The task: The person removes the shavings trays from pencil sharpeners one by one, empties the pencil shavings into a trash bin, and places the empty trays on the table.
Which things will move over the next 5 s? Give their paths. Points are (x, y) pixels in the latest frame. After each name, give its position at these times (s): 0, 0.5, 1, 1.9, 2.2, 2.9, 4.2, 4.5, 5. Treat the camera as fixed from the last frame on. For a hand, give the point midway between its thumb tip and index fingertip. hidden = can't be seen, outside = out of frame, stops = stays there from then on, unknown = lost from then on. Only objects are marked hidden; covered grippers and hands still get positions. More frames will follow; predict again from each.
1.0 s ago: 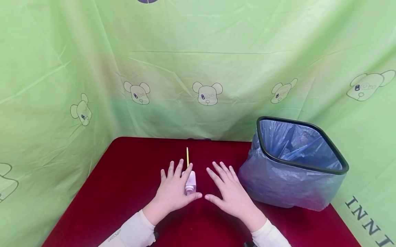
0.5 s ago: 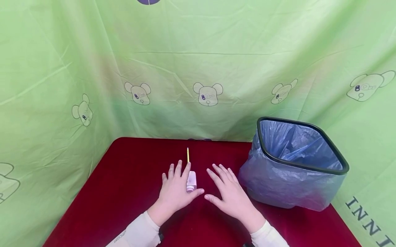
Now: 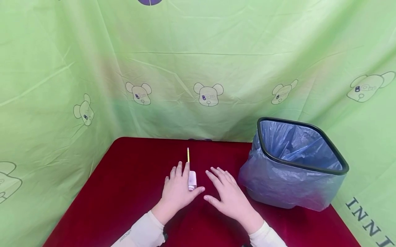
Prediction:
left hand: (199, 176) (199, 176) (198, 176) (195, 181) stops

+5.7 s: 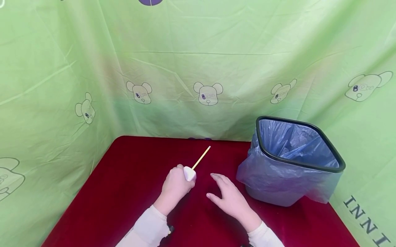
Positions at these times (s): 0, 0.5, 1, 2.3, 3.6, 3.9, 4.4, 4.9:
pink and white pencil sharpener with yellow pencil: (189, 174) (187, 176) (186, 178) (188, 181) (189, 183) stops
left hand: (192, 179) (190, 181) (189, 180) (192, 182) (192, 183) (193, 184) stops
right hand: (213, 187) (213, 187) (210, 188) (206, 192) (197, 189) stops

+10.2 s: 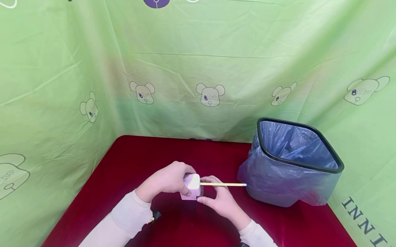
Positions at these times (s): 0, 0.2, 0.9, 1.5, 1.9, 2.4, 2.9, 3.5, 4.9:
pink and white pencil sharpener with yellow pencil: (191, 186) (191, 186) (190, 186) (190, 187) (190, 187) (189, 185) (188, 184) (186, 184) (184, 180)
left hand: (195, 189) (195, 189) (194, 189) (194, 189) (194, 189) (193, 187) (192, 187) (191, 187) (188, 181)
right hand: (201, 192) (202, 192) (202, 192) (202, 192) (203, 192) (205, 191) (207, 190) (208, 191) (211, 193)

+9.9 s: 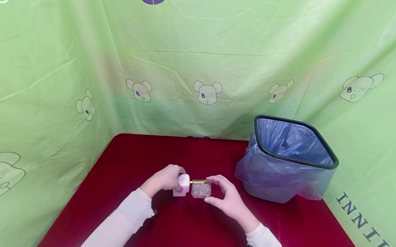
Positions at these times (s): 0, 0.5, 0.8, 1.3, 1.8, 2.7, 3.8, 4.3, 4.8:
clear plastic shavings tray: (201, 189) (201, 189) (201, 187) (201, 185) (203, 183) (207, 177) (212, 171) (214, 167) (217, 164)
right hand: (210, 191) (210, 190) (209, 189) (209, 187) (212, 184) (216, 179) (222, 172) (224, 169) (228, 165)

